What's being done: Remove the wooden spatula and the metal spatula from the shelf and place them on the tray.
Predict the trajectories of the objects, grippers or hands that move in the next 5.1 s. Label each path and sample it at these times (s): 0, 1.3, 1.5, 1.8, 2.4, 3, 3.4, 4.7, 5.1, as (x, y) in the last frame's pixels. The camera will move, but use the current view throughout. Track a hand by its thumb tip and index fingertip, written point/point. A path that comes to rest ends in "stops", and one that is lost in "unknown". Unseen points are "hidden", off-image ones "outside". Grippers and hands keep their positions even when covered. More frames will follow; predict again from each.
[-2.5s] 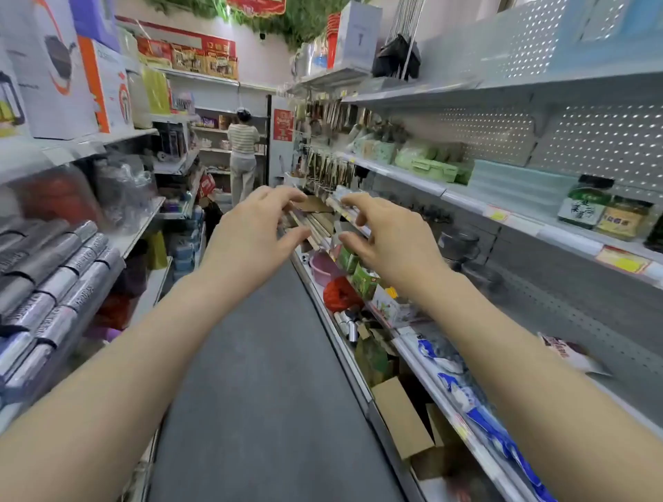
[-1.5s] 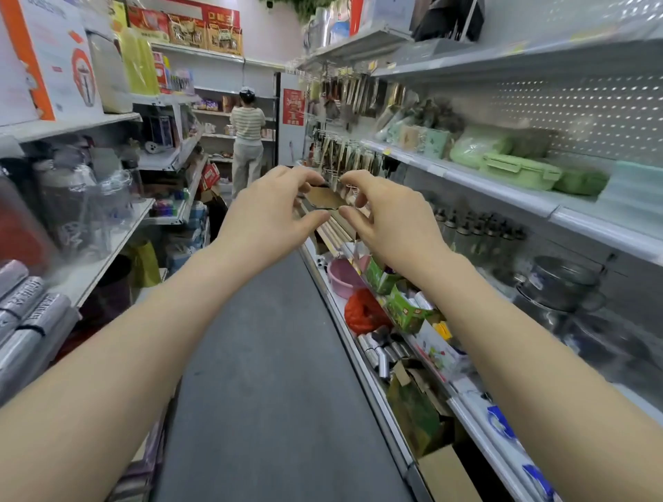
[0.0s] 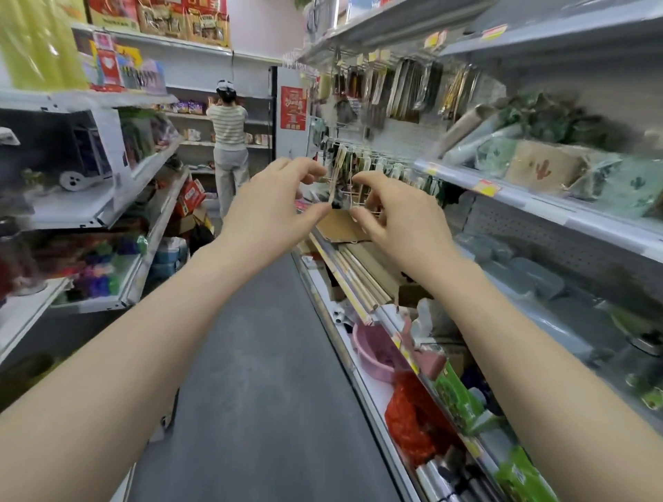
left hand: (329, 203)/(326, 171) (298, 153)/(298, 141) (310, 152)/(311, 141) (334, 149)/(335, 138) (367, 171)/(370, 162) (385, 189)/(392, 183) (393, 200)/(400, 195) (404, 215)/(408, 213) (408, 213)/(410, 212)
right hand: (352, 205)/(354, 177) (310, 155)/(313, 144) (320, 155)/(323, 146) (341, 150)/(344, 141) (373, 170)/(377, 164) (388, 192)/(392, 190) (403, 204)/(410, 201) (410, 223)/(411, 220) (421, 220)/(424, 215)

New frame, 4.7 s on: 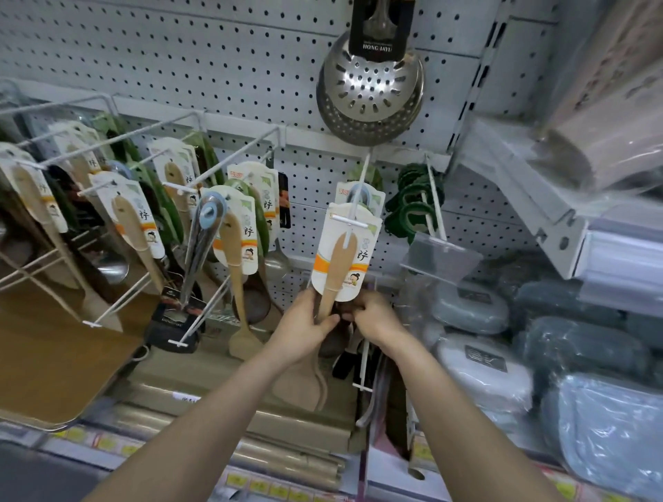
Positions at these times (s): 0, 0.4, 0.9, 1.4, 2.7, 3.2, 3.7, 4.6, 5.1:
bunch of wooden spatulas with a dark ladle behind: (322, 311) (312, 310) (308, 309) (308, 311) (273, 348) (233, 379) (210, 393) outside outside
bunch of steel spatula and wooden spatulas: (350, 295) (350, 295) (349, 283) (350, 284) (336, 310) (328, 341) (304, 377) (28, 422) outside
left hand: (337, 316)/(326, 293) (335, 300)/(333, 289) (332, 303)/(327, 290) (329, 304)/(325, 295) (298, 328)/(305, 322) (263, 355)/(274, 357) (239, 369)/(249, 370) outside outside
right hand: (347, 316)/(332, 299) (380, 300)/(368, 280) (337, 284)/(342, 270) (329, 285)/(333, 280) (315, 319)/(323, 308) (307, 348)/(318, 347) (289, 370)/(303, 379) outside/(18, 396) outside

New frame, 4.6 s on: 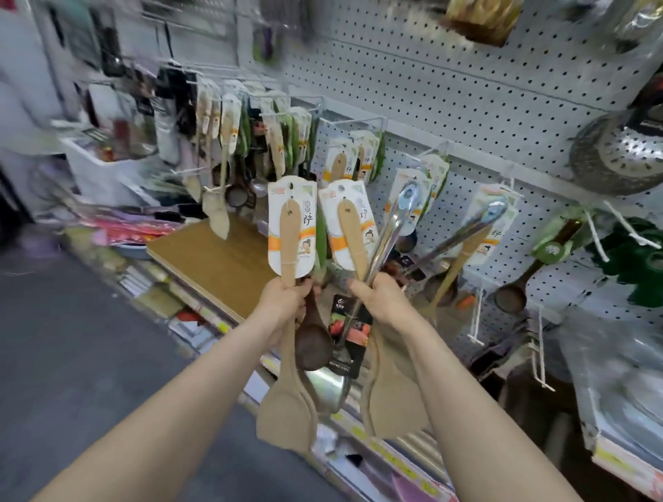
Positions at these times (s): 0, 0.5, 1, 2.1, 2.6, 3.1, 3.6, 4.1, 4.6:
bunch of wooden spatulas with a dark ladle behind: (288, 313) (197, 310) (110, 277) outside outside outside outside outside outside
bunch of steel spatula and wooden spatulas: (367, 305) (265, 272) (173, 220) outside (16, 108) (8, 101) outside outside (18, 93)
left hand: (310, 281)/(315, 283) (198, 268)/(206, 269) (103, 216)/(110, 216) outside outside outside outside outside outside
right hand: (347, 280)/(351, 290) (241, 239)/(250, 244) (140, 187)/(146, 190) outside outside outside outside outside (14, 77)/(17, 83)

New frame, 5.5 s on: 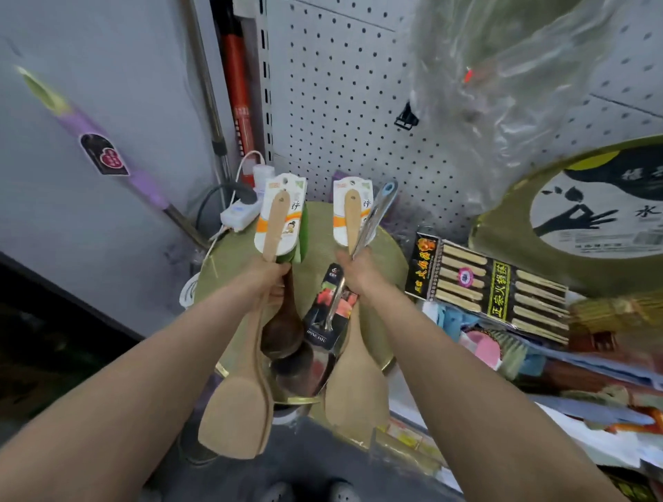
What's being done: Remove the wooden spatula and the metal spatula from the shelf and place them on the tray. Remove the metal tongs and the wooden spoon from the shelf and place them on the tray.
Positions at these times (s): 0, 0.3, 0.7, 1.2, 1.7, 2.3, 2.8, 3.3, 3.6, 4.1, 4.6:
bunch of wooden spatulas with a dark ladle behind: (261, 305) (274, 295) (282, 286) (285, 282) (291, 276) (291, 276) (291, 276) hidden hidden hidden hidden
bunch of steel spatula and wooden spatulas: (345, 300) (349, 287) (348, 281) (346, 279) (348, 283) (348, 283) hidden hidden hidden hidden hidden
left hand: (288, 268)/(290, 274) (300, 254)/(296, 258) (306, 245)/(302, 245) (304, 249)/(293, 235) (374, 266)/(372, 242) outside unknown
right hand: (341, 250)/(351, 253) (342, 240)/(347, 245) (341, 239)/(353, 247) (348, 251)/(371, 239) (392, 268)/(409, 248) outside unknown

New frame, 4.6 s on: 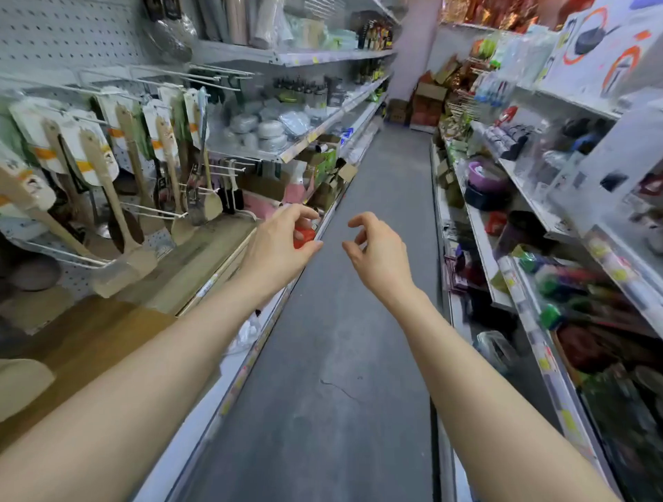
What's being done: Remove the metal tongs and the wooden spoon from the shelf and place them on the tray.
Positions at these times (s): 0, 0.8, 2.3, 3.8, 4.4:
left hand: (320, 242)/(318, 217) (329, 160)/(328, 147) (209, 154)/(196, 138) (218, 152)/(193, 148) (204, 152)/(201, 160)
right hand: (347, 243)/(351, 227) (342, 165)/(343, 157) (222, 142)/(215, 139) (216, 146)/(212, 140) (199, 160)/(172, 149)

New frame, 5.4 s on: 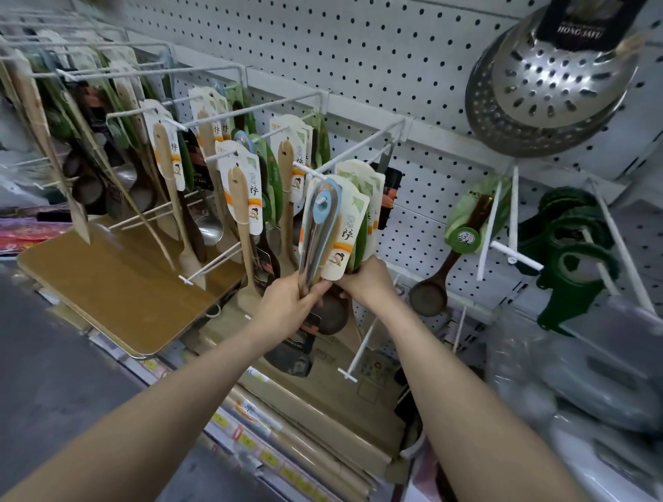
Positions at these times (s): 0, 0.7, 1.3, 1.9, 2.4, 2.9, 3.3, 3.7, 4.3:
steel spatula paired with a carded wooden utensil: (309, 279) (244, 307) (75, 338) outside outside outside outside outside outside
bunch of green-tagged dark wooden spoon and wooden spatulas: (348, 267) (309, 299) (168, 339) outside outside outside outside outside outside
left hand: (327, 280)/(317, 297) (269, 297)/(258, 322) (107, 300)/(101, 335) outside outside outside outside outside outside
right hand: (322, 271)/(334, 269) (290, 300)/(297, 296) (166, 323)/(189, 332) outside outside outside outside outside outside

